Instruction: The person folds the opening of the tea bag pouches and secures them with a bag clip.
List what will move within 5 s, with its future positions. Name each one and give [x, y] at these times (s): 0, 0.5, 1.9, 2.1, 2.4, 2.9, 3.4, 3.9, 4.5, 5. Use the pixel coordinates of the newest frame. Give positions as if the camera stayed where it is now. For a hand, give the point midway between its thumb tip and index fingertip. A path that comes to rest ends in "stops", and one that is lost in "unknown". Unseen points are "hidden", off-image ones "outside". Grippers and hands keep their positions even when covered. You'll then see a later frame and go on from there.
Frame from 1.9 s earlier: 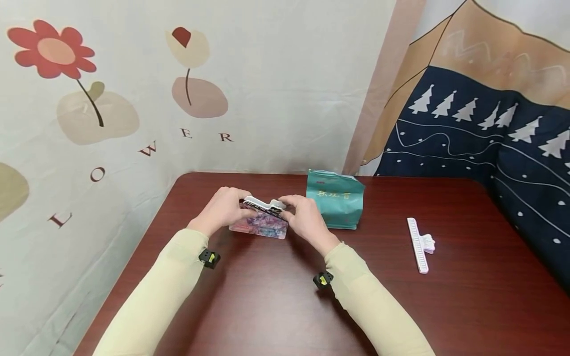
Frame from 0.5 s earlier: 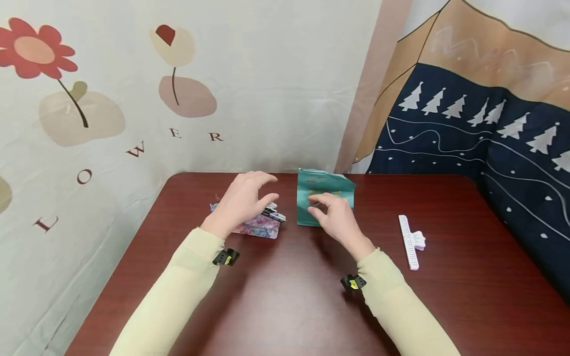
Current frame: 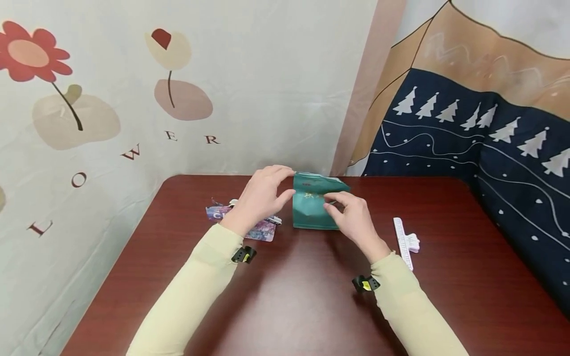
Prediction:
left hand: [287, 183] [302, 180] [318, 184] stops
right hand: [317, 201] [336, 195] [330, 187] [330, 187] [330, 187] [332, 186] [329, 186] [335, 188] stops

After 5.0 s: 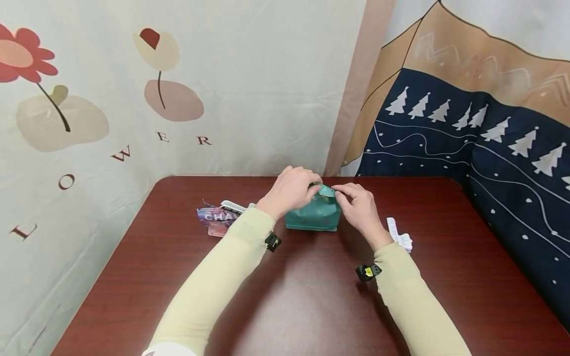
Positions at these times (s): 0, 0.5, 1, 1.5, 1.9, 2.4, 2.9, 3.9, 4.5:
right hand: [327, 190] [327, 192] [324, 191] [323, 191] [326, 193] [326, 192] [327, 192] [344, 203] [362, 209]

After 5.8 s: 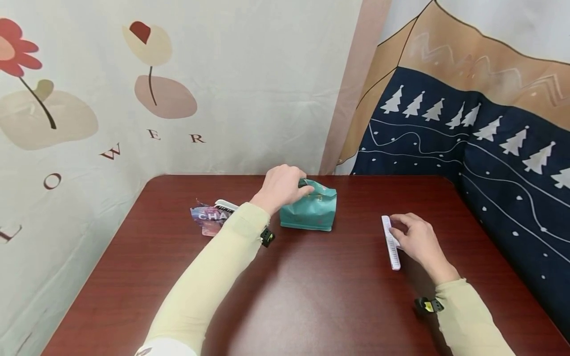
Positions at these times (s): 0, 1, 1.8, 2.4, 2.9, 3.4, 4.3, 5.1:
pale lavender bag clip: [392, 242] [394, 243] [393, 241] [394, 241] [395, 241] [394, 234] [385, 212] [372, 201]
right hand: [385, 223] [393, 236] [394, 241] [393, 240] [390, 237] [385, 224] [370, 212] [358, 201]

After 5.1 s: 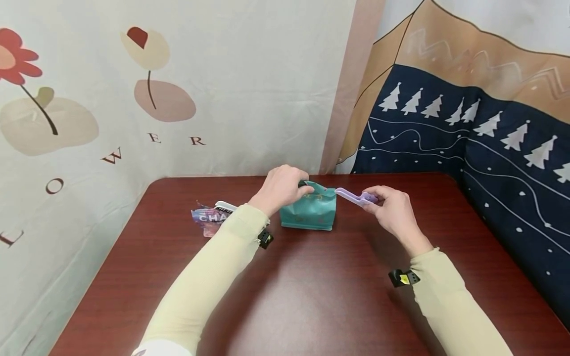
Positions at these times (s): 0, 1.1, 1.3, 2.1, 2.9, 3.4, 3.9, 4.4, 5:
pale lavender bag clip: [358, 199] [354, 197] [352, 196] [346, 194] [342, 194] [334, 191] [333, 190] stops
right hand: [357, 199] [353, 195] [352, 196] [346, 195] [342, 193] [334, 192] [333, 191] stops

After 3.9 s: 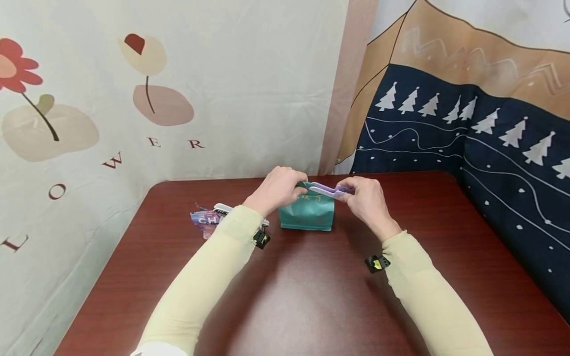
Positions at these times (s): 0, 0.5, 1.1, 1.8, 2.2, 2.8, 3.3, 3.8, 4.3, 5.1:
pale lavender bag clip: [330, 191] [328, 190] [327, 190] [325, 190] [323, 190] [320, 188] stops
left hand: [298, 191] [298, 191] [290, 190] stops
right hand: [330, 191] [327, 190] [327, 191] [324, 189] [322, 189] [320, 188] stops

